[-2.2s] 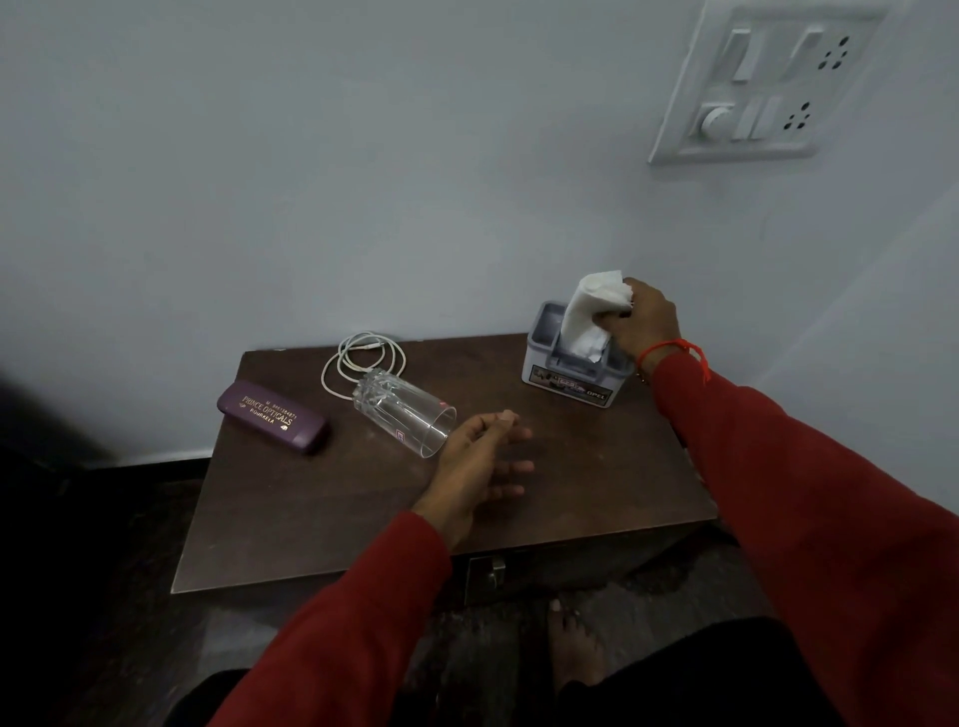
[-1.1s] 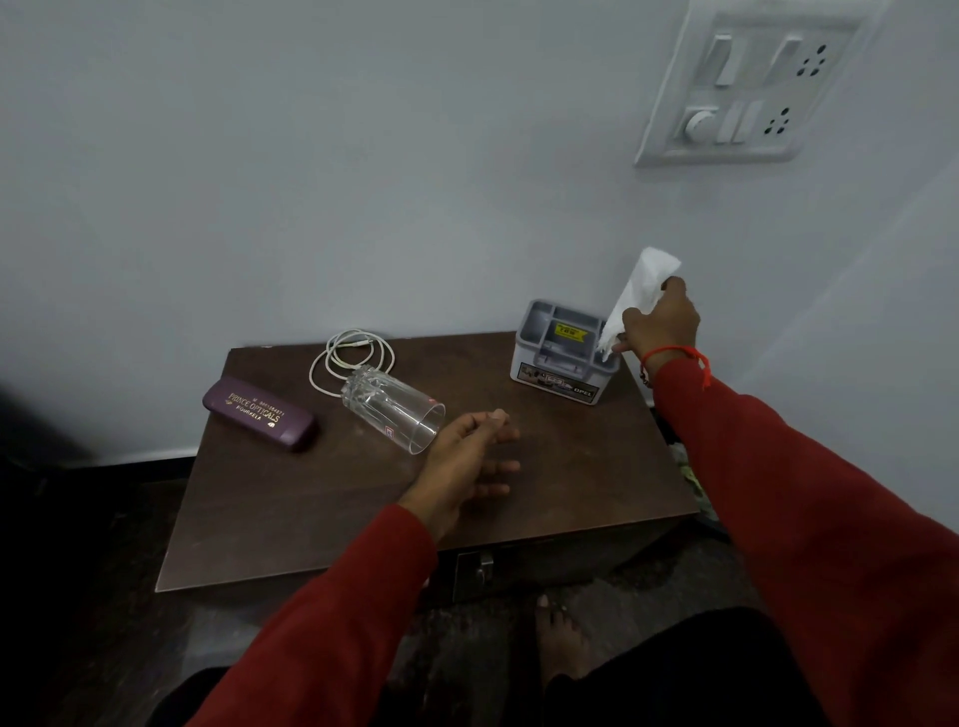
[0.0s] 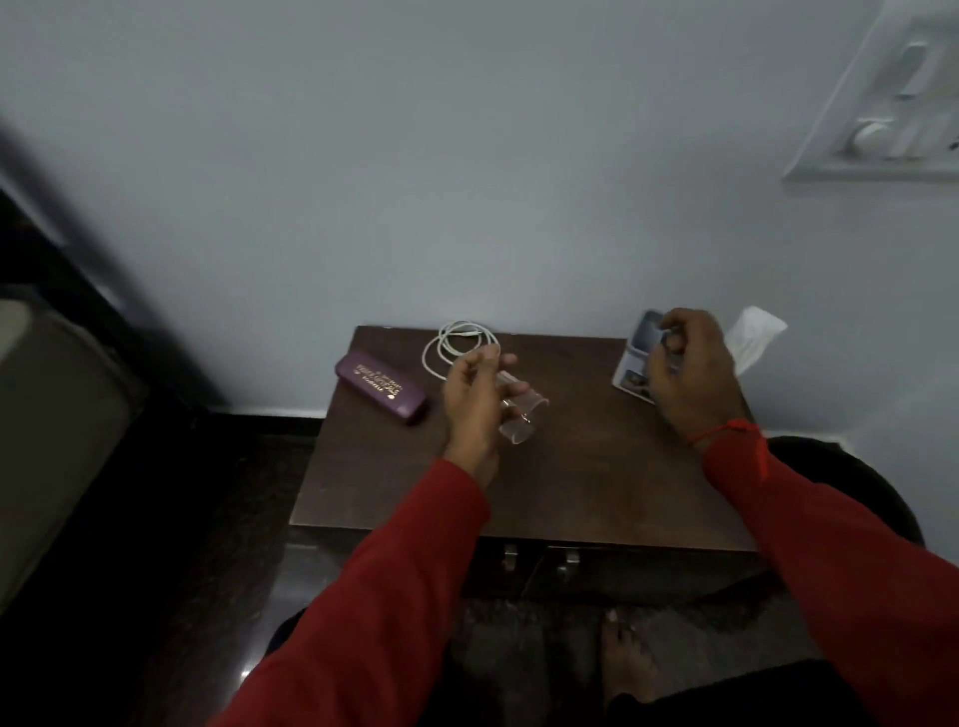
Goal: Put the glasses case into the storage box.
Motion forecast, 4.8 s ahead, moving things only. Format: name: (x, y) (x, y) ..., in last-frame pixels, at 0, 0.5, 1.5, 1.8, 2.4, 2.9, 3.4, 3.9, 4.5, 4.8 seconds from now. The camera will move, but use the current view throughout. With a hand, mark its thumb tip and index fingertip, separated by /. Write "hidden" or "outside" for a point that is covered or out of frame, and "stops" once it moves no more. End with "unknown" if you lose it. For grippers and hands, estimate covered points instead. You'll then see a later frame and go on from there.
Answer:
purple glasses case: (379, 385) (368, 379) (461, 368) (641, 304) (706, 320) (697, 322) (728, 266) (720, 293) (696, 327) (695, 332)
left hand: (498, 355)/(498, 350) (338, 401)/(326, 374) (410, 364)/(401, 354) (533, 373)/(528, 364) (560, 381)/(568, 380) stops
right hand: (662, 348)/(663, 325) (378, 391)/(397, 376) (467, 372)/(469, 340) (655, 303)/(680, 259) (722, 311)/(724, 272) (705, 315)/(703, 278) (740, 252)/(756, 216) (735, 282)/(738, 244) (711, 305)/(708, 269) (709, 313)/(705, 279)

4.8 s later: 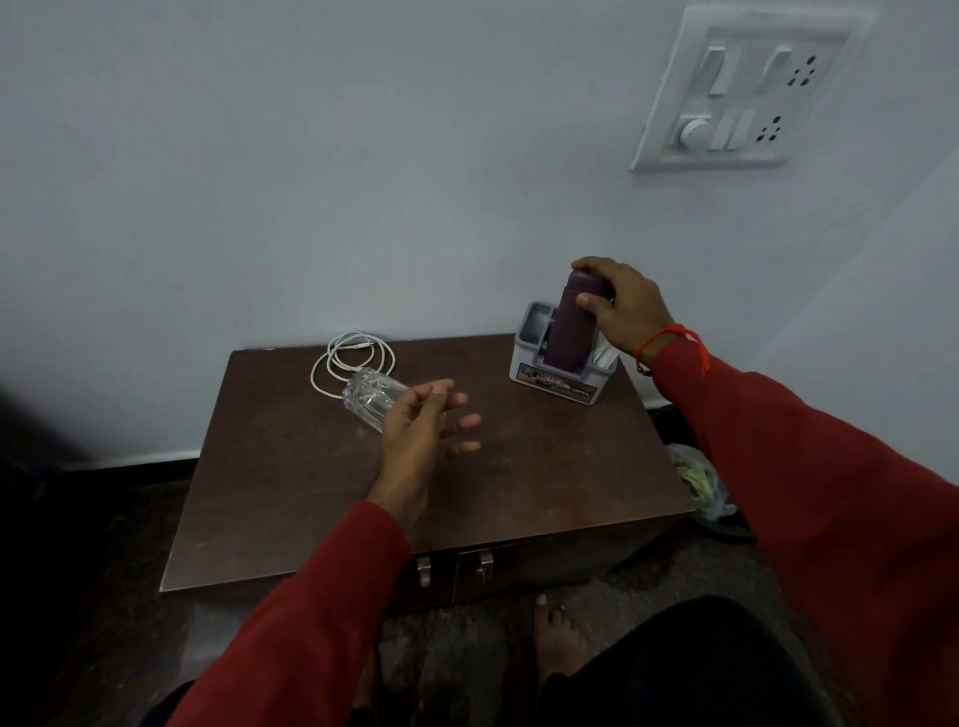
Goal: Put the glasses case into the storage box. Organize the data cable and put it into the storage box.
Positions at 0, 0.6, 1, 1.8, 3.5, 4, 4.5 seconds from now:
coiled white data cable: (352, 361) (352, 361) (352, 361) (352, 361) hidden (304, 346) (397, 346)

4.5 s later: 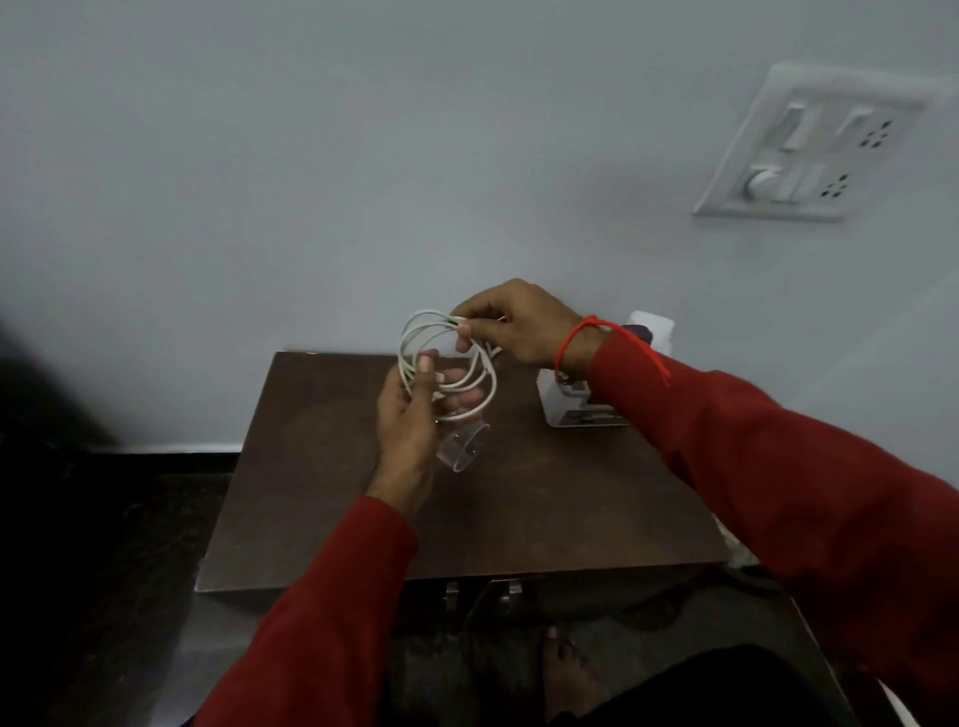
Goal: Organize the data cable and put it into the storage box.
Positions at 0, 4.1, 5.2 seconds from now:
coiled white data cable: (448, 364) (587, 358) (450, 375)
left hand: (427, 358)/(438, 358) (466, 367)/(501, 376) (461, 382)/(491, 368)
right hand: (464, 326)/(455, 336) (573, 321)/(563, 313) (472, 392)/(469, 354)

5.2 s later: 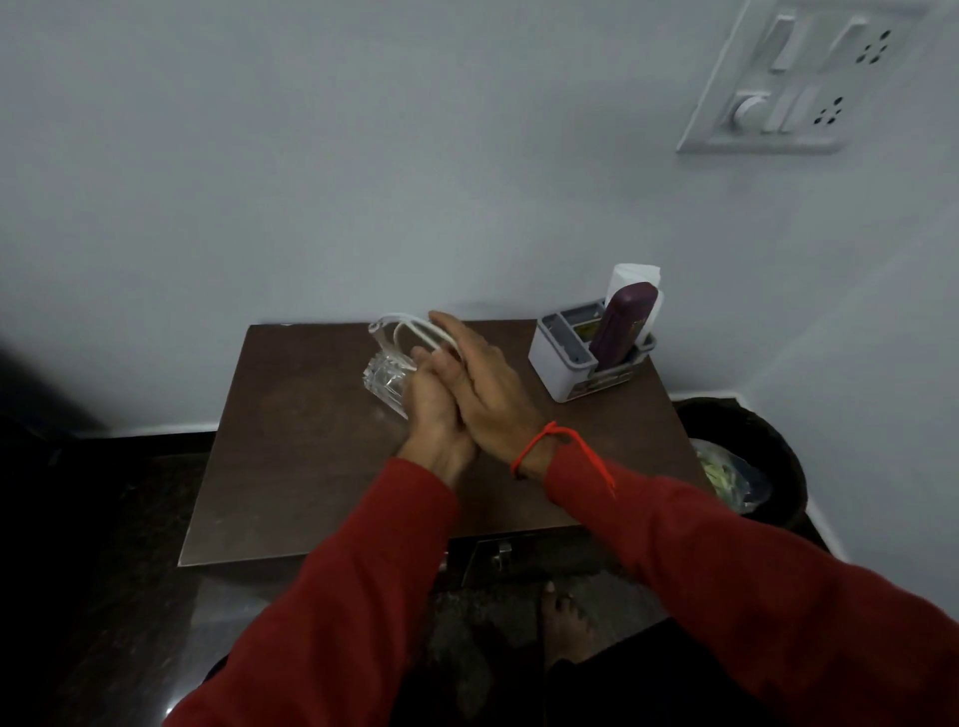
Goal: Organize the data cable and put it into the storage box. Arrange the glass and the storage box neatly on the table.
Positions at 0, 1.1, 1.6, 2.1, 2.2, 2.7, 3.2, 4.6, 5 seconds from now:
coiled white data cable: (412, 334) (518, 352) (577, 307) (582, 332) (576, 336) (570, 344) (565, 333) (511, 321) (511, 321)
clear drinking glass: (390, 384) (390, 384) (390, 384) (390, 384) (390, 384) (390, 384) (390, 384) (390, 384) (421, 402)
left hand: (434, 344)/(464, 327) (464, 320)/(487, 315) (451, 323)/(469, 319) (465, 322)/(498, 331) (466, 325)/(500, 333) (476, 329)/(507, 336) (474, 329)/(504, 337) (441, 377)/(438, 330) (399, 424)/(389, 385)
right hand: (441, 352)/(438, 313) (516, 361)/(497, 310) (593, 271)/(562, 276) (570, 313)/(553, 311) (564, 317)/(551, 311) (547, 321)/(556, 317) (580, 338)/(559, 306) (598, 378)/(622, 346) (422, 425)/(465, 356)

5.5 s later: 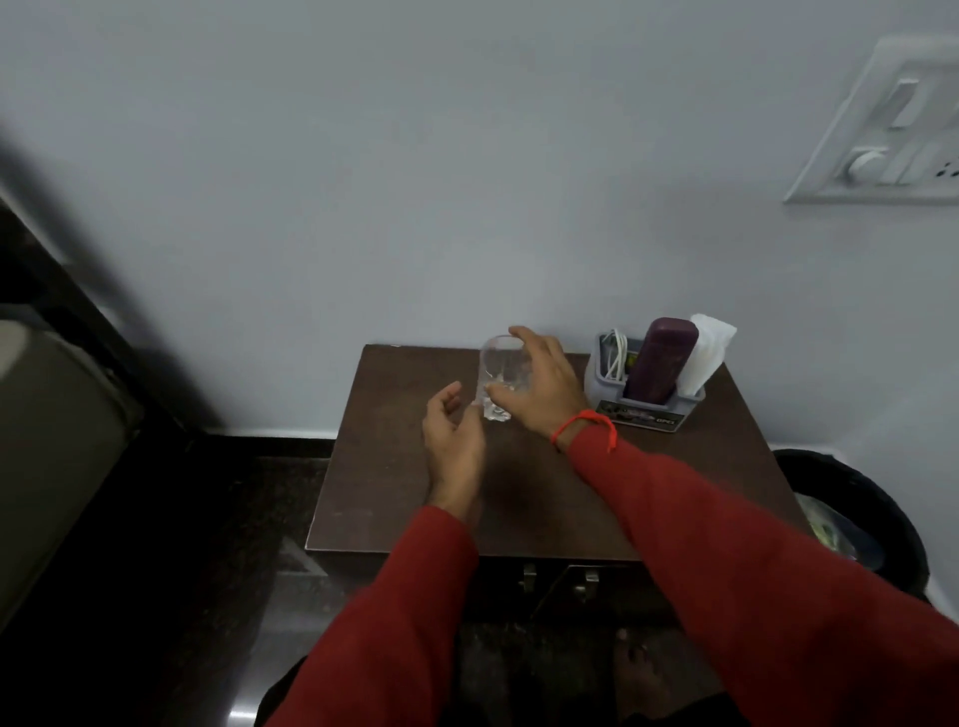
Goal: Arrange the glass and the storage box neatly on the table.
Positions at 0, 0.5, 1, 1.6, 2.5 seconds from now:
clear drinking glass: (503, 378) (488, 363) (488, 364) (488, 364) (491, 356)
grey storage box: (643, 390) (643, 390) (643, 390) (622, 377) (597, 374)
left hand: (473, 403)/(457, 383) (471, 391)/(456, 376) (577, 415)/(578, 387) (582, 412)/(554, 361) (509, 371)/(474, 327)
right hand: (491, 386)/(511, 330) (474, 369)/(507, 317) (715, 402)/(740, 394) (627, 393)/(640, 364) (614, 383)/(630, 355)

